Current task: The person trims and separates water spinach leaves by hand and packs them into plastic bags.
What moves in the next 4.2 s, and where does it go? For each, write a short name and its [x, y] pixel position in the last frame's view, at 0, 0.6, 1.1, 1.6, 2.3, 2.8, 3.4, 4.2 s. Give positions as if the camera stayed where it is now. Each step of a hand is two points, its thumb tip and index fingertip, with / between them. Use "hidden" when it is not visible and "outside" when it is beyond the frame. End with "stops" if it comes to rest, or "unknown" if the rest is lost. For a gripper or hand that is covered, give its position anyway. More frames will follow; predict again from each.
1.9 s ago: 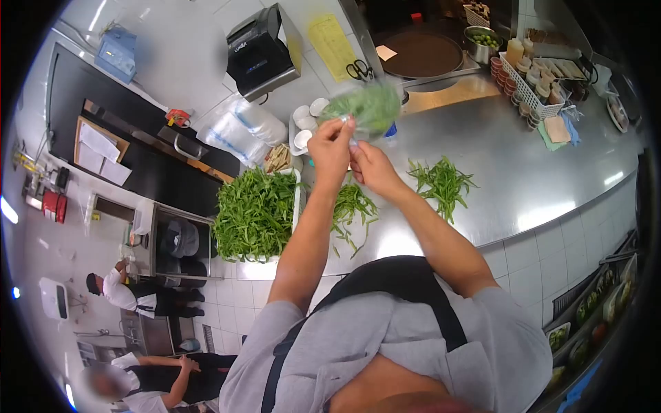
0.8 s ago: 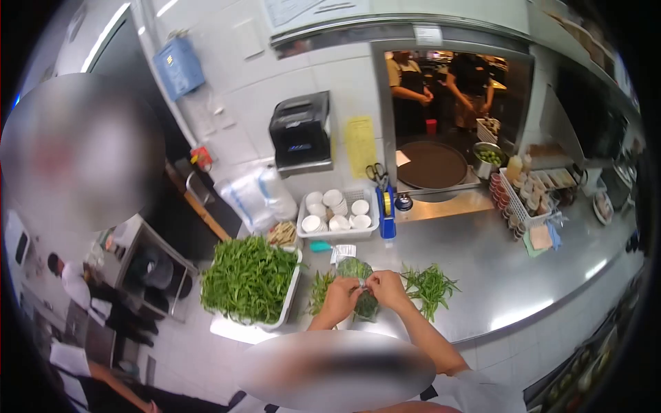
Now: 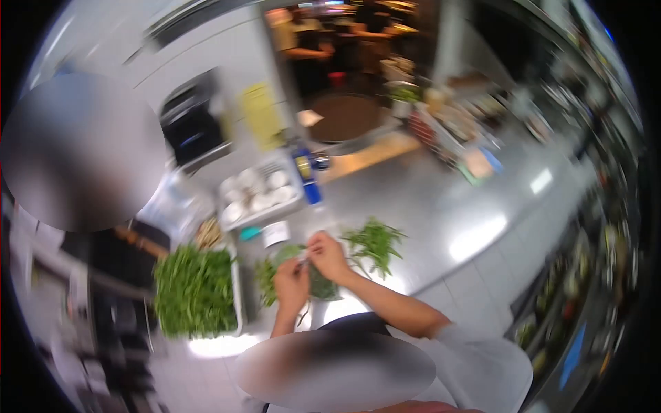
knotted plastic bag of greens: [316, 279] [348, 269] [343, 265] [310, 272] [312, 278] [316, 270] [321, 298] [377, 218]
left hand: [304, 268]/[303, 263] [307, 260]/[317, 259] [316, 265]/[316, 257] [306, 264]/[297, 269] [315, 261]/[304, 267] [315, 276]/[310, 263] [312, 292]/[313, 286] [318, 283]/[309, 261]
right hand: [307, 252]/[311, 245] [323, 265]/[323, 257] [319, 254]/[315, 242] [319, 261]/[313, 248] [315, 264]/[317, 261] [319, 269]/[319, 270] [313, 283]/[309, 276] [370, 241]/[373, 218]

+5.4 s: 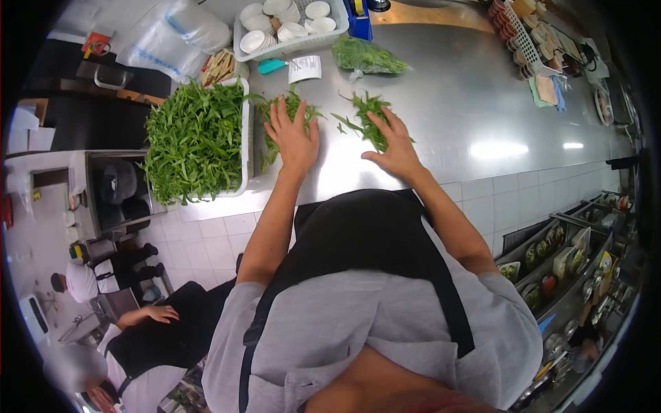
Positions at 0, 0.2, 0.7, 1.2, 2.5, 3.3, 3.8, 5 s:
pile of leafy water spinach sprigs: [369, 116] [344, 117] [368, 115] stops
small bunch of water spinach leaves: hidden hidden hidden [421, 110] [369, 136] [342, 125] [309, 126] [328, 122]
left hand: [314, 121]/[305, 102] [319, 141]/[309, 119] [346, 152]/[348, 140] [374, 134]/[376, 130] [360, 133]/[362, 129] [355, 135]/[360, 133] [310, 126]/[315, 128] [345, 131]/[347, 124]
right hand: [368, 150]/[370, 115] [361, 135]/[351, 106] [391, 141]/[397, 135] [416, 117]/[410, 112] [373, 136]/[366, 137] [369, 136]/[367, 136] [397, 132]/[399, 132] [373, 145]/[372, 142]

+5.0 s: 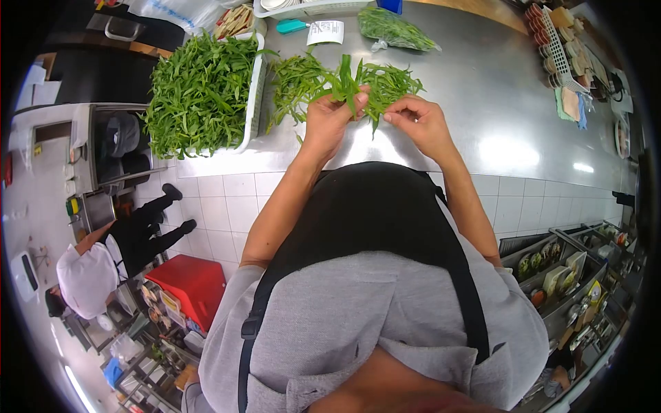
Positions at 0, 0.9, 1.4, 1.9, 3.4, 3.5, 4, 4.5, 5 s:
small bunch of water spinach leaves: [345, 85] [332, 94] [291, 91] [292, 94] [319, 85] [318, 81] [315, 67] [393, 65] [451, 91]
left hand: [362, 97]/[365, 90] [353, 103]/[357, 97] [296, 86]/[299, 82] [305, 89]/[305, 87] [319, 83]/[321, 88] [314, 81]/[317, 84] [311, 74]/[319, 74] [326, 131]/[303, 102] [342, 99]/[322, 70]
right hand: [390, 117]/[389, 114] [370, 108]/[369, 114] [354, 76]/[355, 74] [343, 88]/[343, 87] [342, 79]/[342, 80] [343, 75]/[344, 76] [336, 70]/[332, 74] [414, 76]/[409, 78] [458, 108]/[462, 106]

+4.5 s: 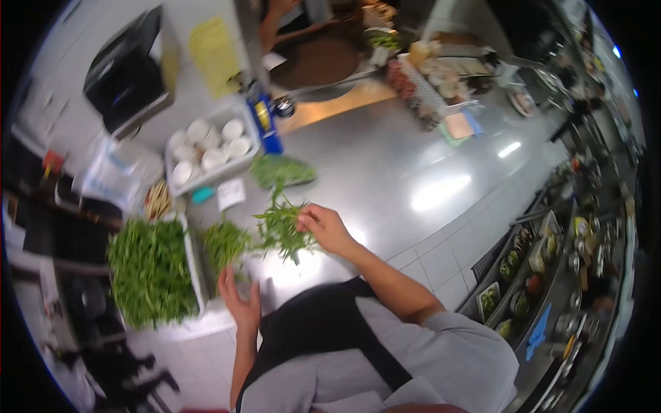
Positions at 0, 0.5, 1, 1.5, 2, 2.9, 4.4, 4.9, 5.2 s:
small bunch of water spinach leaves: [284, 214] [344, 202] stops
water spinach sprig: hidden hidden hidden hidden hidden hidden hidden [299, 221] [277, 241]
left hand: [257, 285]/[231, 268] [260, 254]/[236, 236] [295, 253]/[296, 248] [288, 240]/[292, 238] [285, 257]/[286, 256] [229, 270]/[231, 266] [292, 262]/[289, 251] [289, 244]/[287, 237] [276, 253]/[274, 249]
right hand: [302, 217]/[299, 220] [351, 218]/[355, 212] [317, 233]/[320, 232] [303, 248]/[304, 244] [284, 251]/[279, 241] [246, 255]/[243, 254] [325, 230]/[326, 229] [322, 233]/[319, 235] [311, 241]/[311, 239]

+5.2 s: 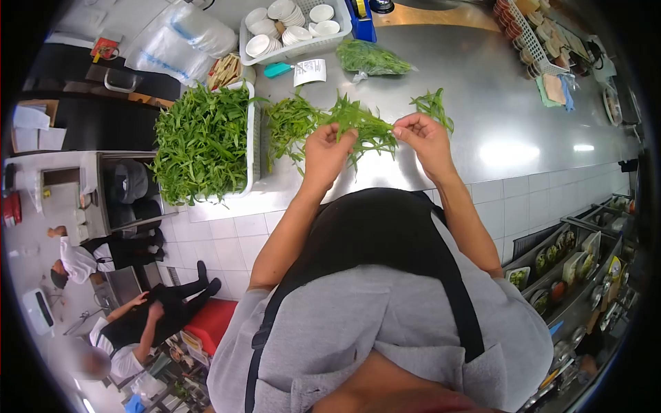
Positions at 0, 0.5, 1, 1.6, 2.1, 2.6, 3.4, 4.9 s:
water spinach sprig: [359, 120] [357, 132] [274, 149] [328, 134] [316, 123] [330, 111] [281, 126] hidden
left hand: [355, 133]/[353, 129] [361, 139]/[359, 141] [278, 143]/[281, 143] [324, 124]/[328, 132] [332, 120]/[337, 123] [352, 112]/[353, 111] [299, 122]/[298, 116] [358, 147]/[359, 143]
right hand: [398, 129]/[398, 127] [373, 143]/[373, 142] [341, 116]/[340, 112] [389, 119]/[390, 117] [378, 109]/[378, 105] [363, 117]/[364, 113] [310, 126]/[310, 123] [378, 136]/[379, 128]

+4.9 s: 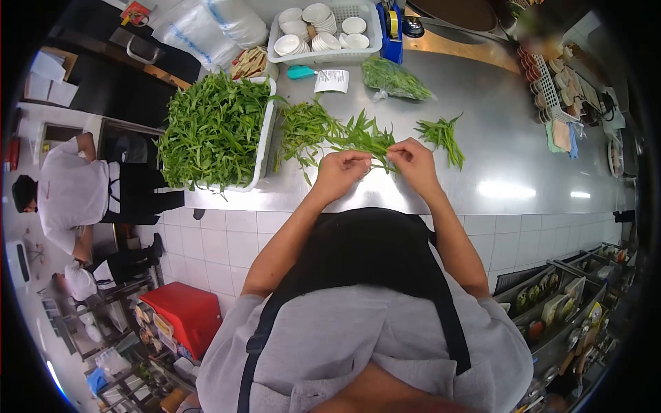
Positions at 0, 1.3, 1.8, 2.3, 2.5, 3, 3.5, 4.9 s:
clear plastic bag: hidden [185, 15] [102, 18] [281, 143] [274, 150] [333, 136] [388, 142] [463, 158]
small bunch of water spinach leaves: [443, 136] [443, 136] [443, 136] [443, 136] [433, 132] [419, 122] [436, 117] [443, 138]
left hand: [369, 163]/[371, 159] [195, 158]/[198, 149] [134, 96]/[94, 105] [232, 152]/[234, 140] [289, 136]/[289, 134] [400, 168]/[398, 155] [365, 133]/[356, 129] [480, 106]/[474, 103]
right hand: [390, 156]/[392, 148] outside unknown

